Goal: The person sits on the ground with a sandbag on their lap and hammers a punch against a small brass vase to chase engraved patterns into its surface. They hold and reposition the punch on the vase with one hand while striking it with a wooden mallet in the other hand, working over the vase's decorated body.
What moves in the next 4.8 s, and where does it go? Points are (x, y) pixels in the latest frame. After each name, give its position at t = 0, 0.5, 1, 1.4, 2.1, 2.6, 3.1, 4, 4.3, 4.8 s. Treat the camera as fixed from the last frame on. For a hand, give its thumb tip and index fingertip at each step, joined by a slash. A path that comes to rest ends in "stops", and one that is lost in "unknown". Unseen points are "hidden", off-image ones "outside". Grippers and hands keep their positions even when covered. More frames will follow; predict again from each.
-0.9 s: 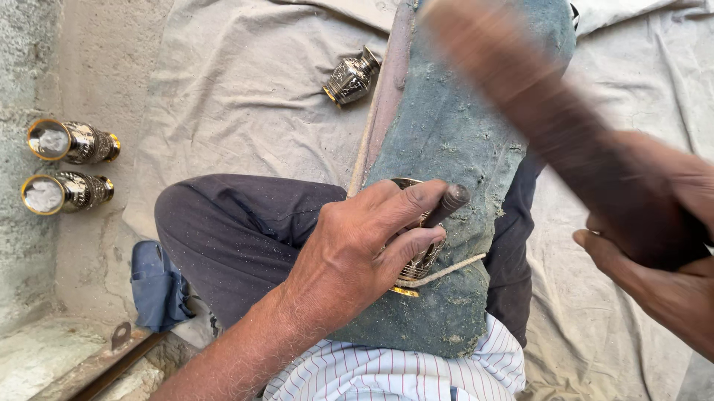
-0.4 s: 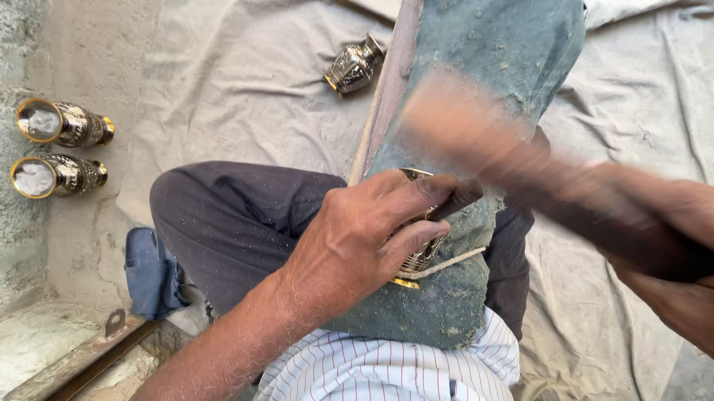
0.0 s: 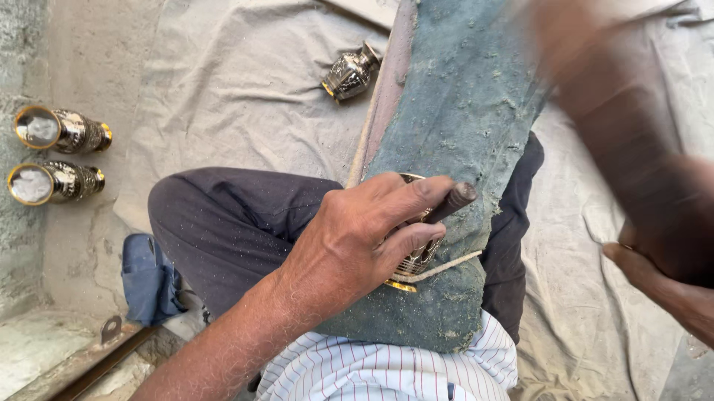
dark wooden mallet: (625, 145) (711, 180) outside (626, 207) (674, 206) (661, 192) (688, 214) (580, 268) (612, 266) (586, 267)
steel chasing punch: (445, 208) (447, 206) (448, 205) (445, 205) (449, 212) (429, 201) (458, 191) (479, 212) stops
left hand: (439, 237)/(444, 191) (441, 236)/(452, 182) (442, 232)/(449, 179) (444, 233)/(454, 178) (444, 243)/(461, 187) (436, 238)/(441, 181) (454, 225)/(468, 174) (466, 237)/(512, 191) (459, 234)/(510, 186) (460, 233)/(511, 183)
right hand: (600, 261)/(615, 231) (621, 260)/(631, 222) (635, 257)/(656, 243) (649, 259)/(668, 257) (673, 270)/(701, 270) (622, 267)/(687, 214) (584, 295)/(640, 227) (554, 323)/(591, 273) (553, 315)/(582, 280) (564, 316)/(598, 260)

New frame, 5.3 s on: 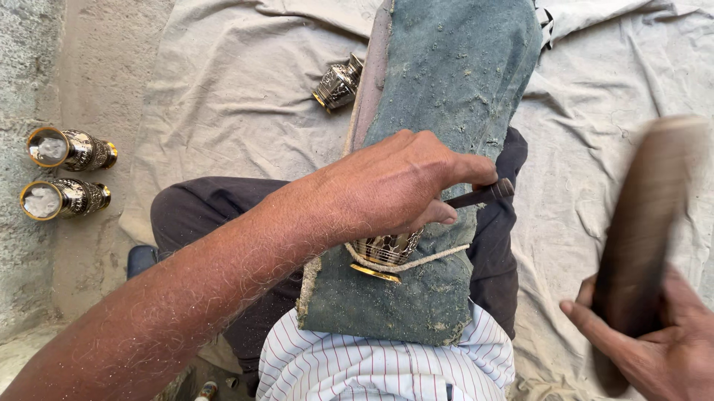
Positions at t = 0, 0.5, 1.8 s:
dark wooden mallet: (640, 251) (592, 258) (656, 243)
right hand: (647, 272)/(606, 264) (570, 311)/(599, 255) (585, 299)/(613, 258)

